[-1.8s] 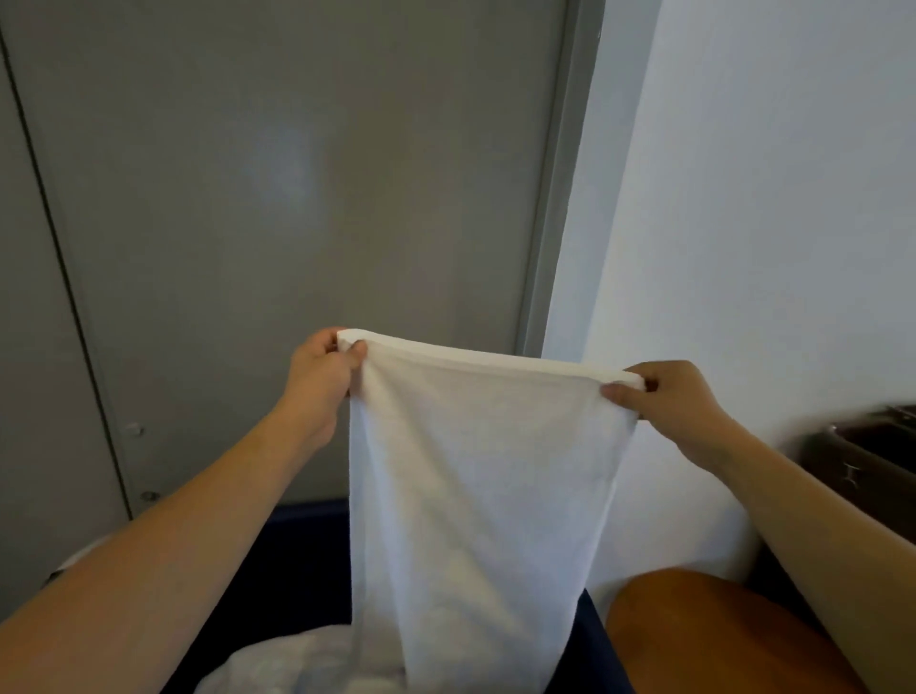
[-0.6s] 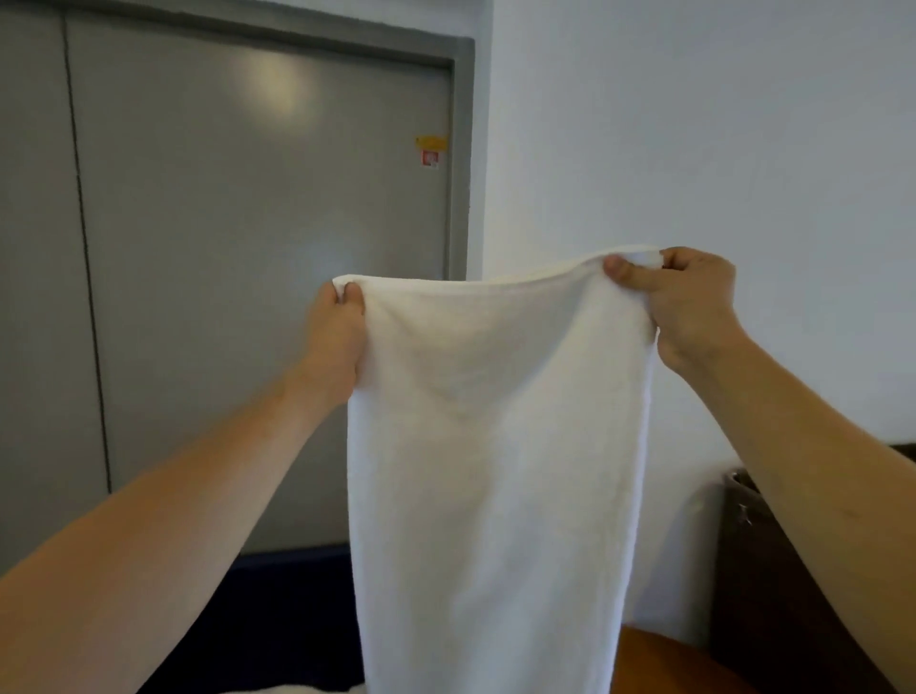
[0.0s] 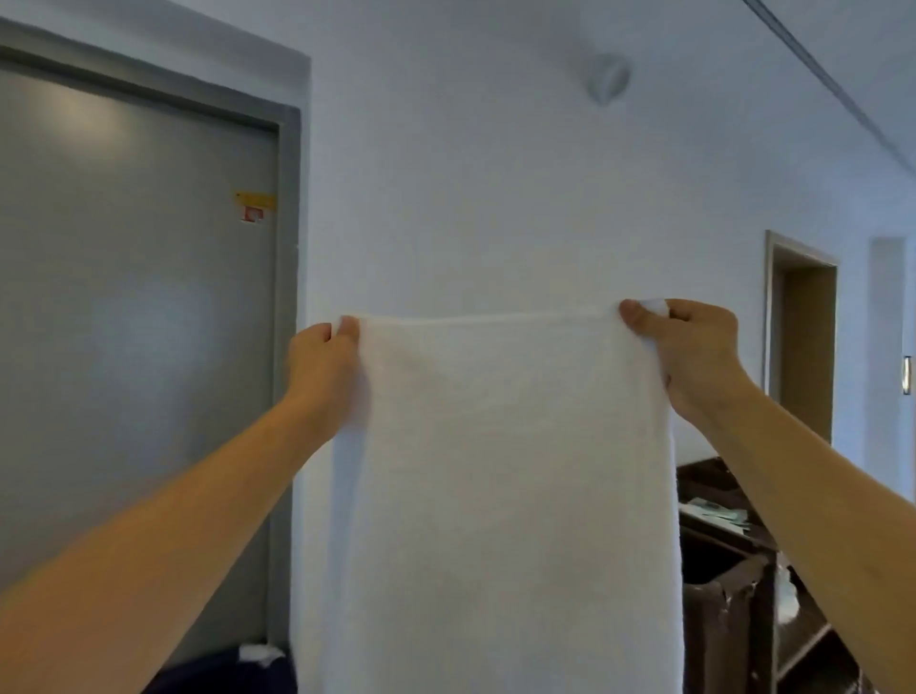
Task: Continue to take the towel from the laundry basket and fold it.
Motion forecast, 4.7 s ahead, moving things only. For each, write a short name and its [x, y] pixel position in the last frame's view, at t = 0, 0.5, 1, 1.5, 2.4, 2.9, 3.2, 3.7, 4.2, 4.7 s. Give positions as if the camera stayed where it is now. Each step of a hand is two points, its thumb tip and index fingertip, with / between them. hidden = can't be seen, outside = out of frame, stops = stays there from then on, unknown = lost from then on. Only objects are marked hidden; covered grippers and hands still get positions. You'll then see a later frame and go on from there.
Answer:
white towel: [508, 508] [493, 505] [473, 477] [615, 690] outside outside outside outside outside outside
left hand: [348, 314]/[353, 341] [383, 390]/[386, 400] [387, 423]/[393, 431] outside outside outside outside outside outside outside
right hand: [617, 306]/[626, 323] [554, 376]/[570, 392] [535, 409]/[540, 417] [639, 645]/[635, 646] outside outside outside outside outside outside

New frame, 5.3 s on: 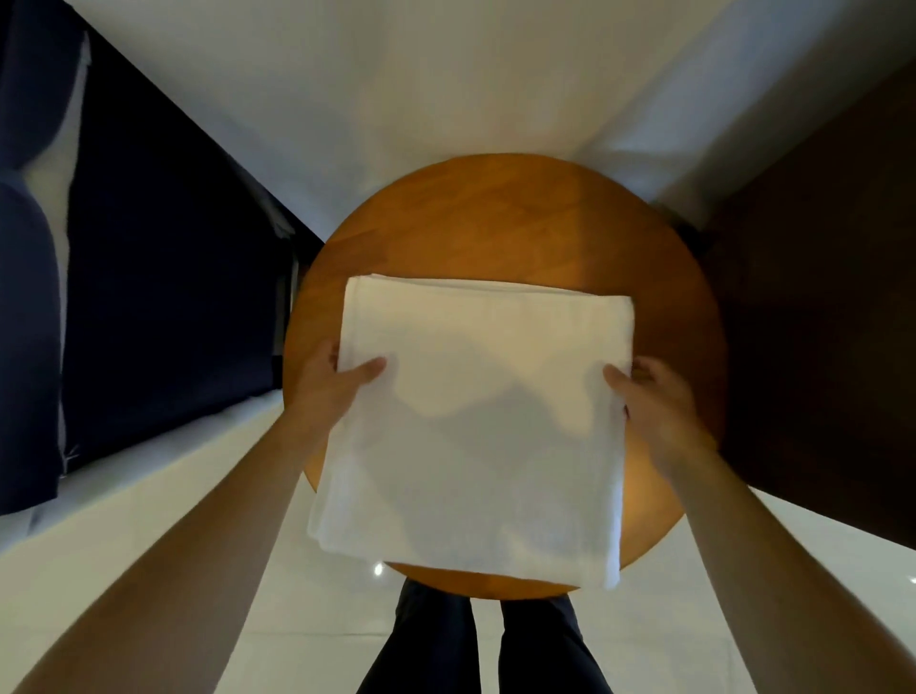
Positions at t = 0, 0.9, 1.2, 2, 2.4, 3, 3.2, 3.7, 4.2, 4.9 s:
white towel: [479, 429] [500, 300] [497, 285] [499, 285] [491, 294] [396, 258] stops
white towel: [6, 258] [6, 258] [6, 258] [6, 258] [6, 258] [6, 258] [6, 258] [6, 258] [6, 258] outside
left hand: [388, 355]/[359, 340] [396, 365]/[356, 344] [465, 338]/[434, 289] [466, 336]/[434, 286] [187, 380]/[179, 308] outside outside outside outside outside
right hand: [605, 364]/[612, 360] [611, 394]/[638, 397] [532, 330]/[572, 283] [541, 332]/[571, 280] [365, 411]/[414, 326] outside outside outside outside [61, 357]/[81, 356]

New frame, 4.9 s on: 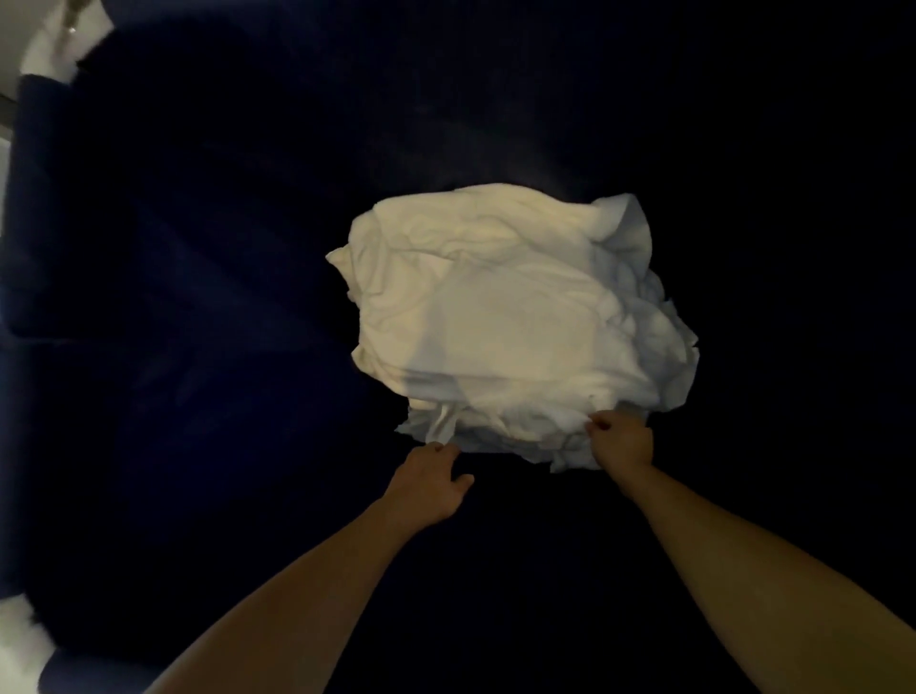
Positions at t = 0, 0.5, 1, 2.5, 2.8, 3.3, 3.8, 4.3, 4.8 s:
white towel: [508, 312] [518, 349] [719, 476] hidden hidden hidden hidden hidden hidden
left hand: [474, 474]/[462, 451] [579, 455]/[567, 364] unknown
right hand: [589, 428]/[589, 423] [657, 374]/[643, 382] unknown

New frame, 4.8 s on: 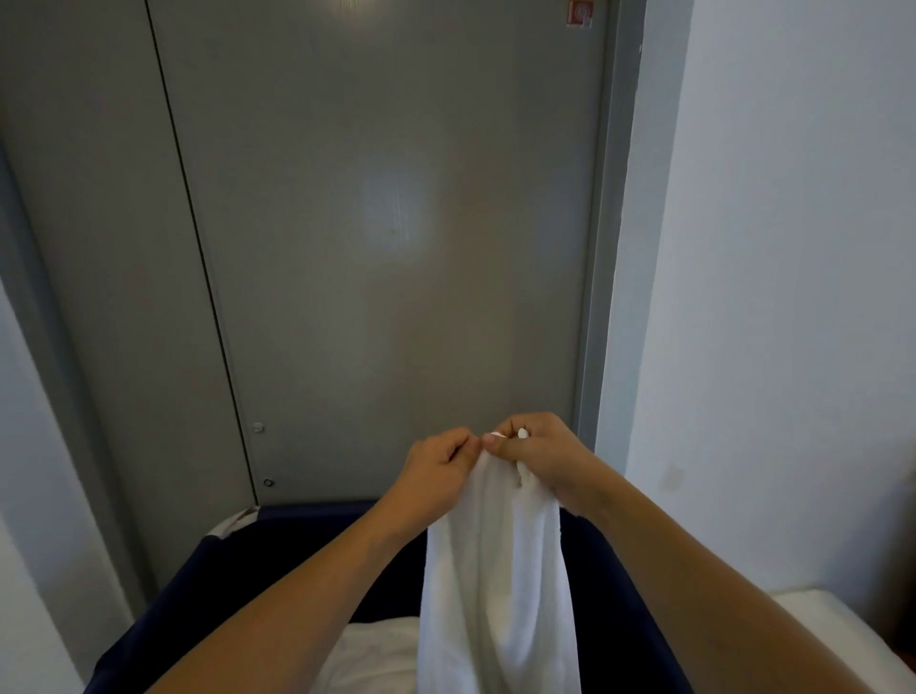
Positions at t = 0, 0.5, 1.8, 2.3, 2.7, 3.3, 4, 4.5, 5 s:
white towel: [498, 580] [505, 568] [506, 562] [497, 562] [497, 558] [491, 578] [507, 568] [501, 575] [490, 577]
left hand: [474, 439]/[468, 467] [450, 474]/[442, 502] [437, 453]/[433, 475] [493, 395]/[491, 417] [440, 463]/[435, 484] [488, 408]/[490, 429] [444, 427]/[440, 449] [483, 423]/[479, 446] [438, 436]/[425, 466]
right hand: [483, 437]/[492, 455] [560, 370]/[571, 395] [562, 369]/[568, 403] [495, 404]/[496, 424] [532, 377]/[528, 397] [491, 427]/[483, 439] [538, 404]/[531, 412] [499, 425]/[498, 449] [515, 425]/[504, 430]

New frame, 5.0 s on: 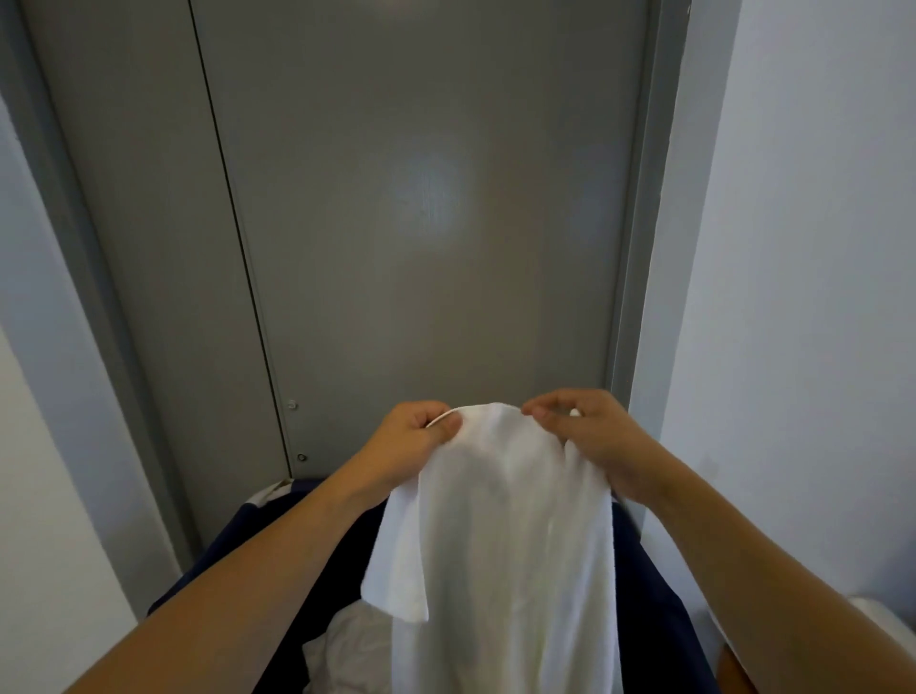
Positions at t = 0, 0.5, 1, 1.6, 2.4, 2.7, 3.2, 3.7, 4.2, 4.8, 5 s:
white towel: [504, 558] [499, 580] [509, 585] [519, 688] [530, 690] [530, 685] [519, 684] [520, 639] [527, 535] [519, 559] [526, 566]
left hand: [457, 417]/[443, 446] [474, 439]/[475, 461] [417, 448]/[412, 462] [514, 541]/[528, 544] [518, 526]/[530, 525] [517, 540]/[522, 529] [494, 527]/[514, 532] [478, 458]/[498, 466] [461, 329]/[476, 324] [483, 372]/[495, 386] [484, 385]/[488, 390]
right hand: [534, 409]/[523, 413] [505, 422]/[507, 445] [578, 428]/[575, 447] [548, 532]/[532, 520] [523, 538]/[531, 538] [518, 541]/[528, 540] [513, 584]/[520, 586] [520, 513]/[518, 526] [520, 372]/[528, 400] [521, 411]/[523, 441] [527, 419]/[532, 449]

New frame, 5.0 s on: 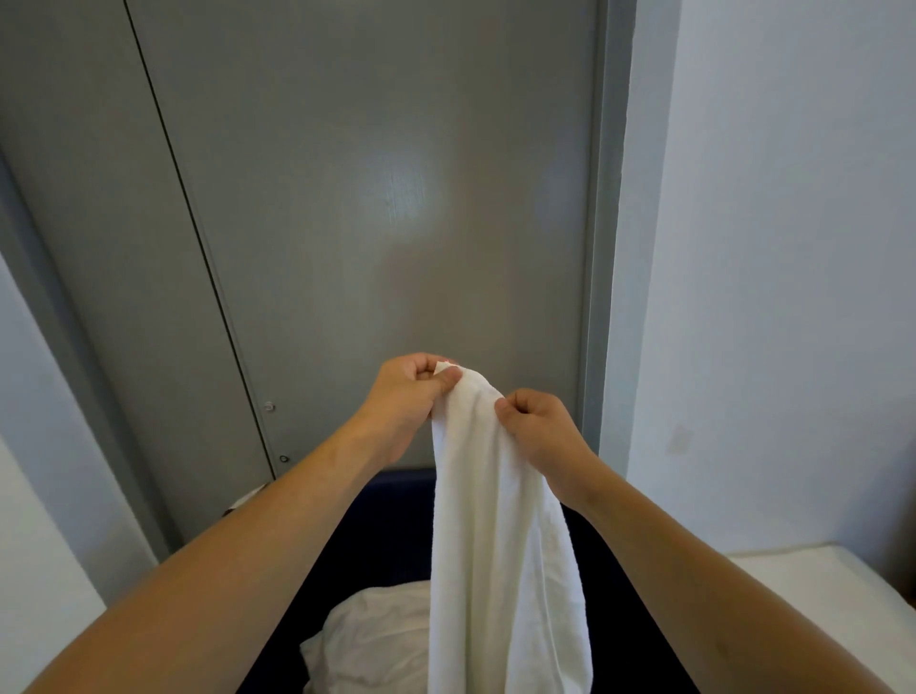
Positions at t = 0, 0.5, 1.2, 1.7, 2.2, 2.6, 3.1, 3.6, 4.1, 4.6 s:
white towel: [505, 544] [496, 592] [487, 619] [484, 625] [486, 653] [493, 644] [482, 653] [480, 655] [478, 649] [482, 675]
left hand: [454, 370]/[459, 375] [452, 388]/[460, 393] [402, 432]/[412, 432] [404, 440]/[415, 440] [506, 508]/[494, 508] [498, 483]/[507, 489] [485, 483]/[493, 489] [475, 492]/[479, 496] [444, 488]/[448, 496] [517, 560]/[500, 515]
right hand: [499, 401]/[506, 430] [509, 487]/[525, 511] [514, 507]/[518, 490] [508, 522]/[514, 517] [492, 509]/[498, 502] [523, 535]/[528, 528] [511, 565]/[515, 535] [516, 555]/[526, 564] [541, 551]/[540, 570] [524, 544]/[507, 541]

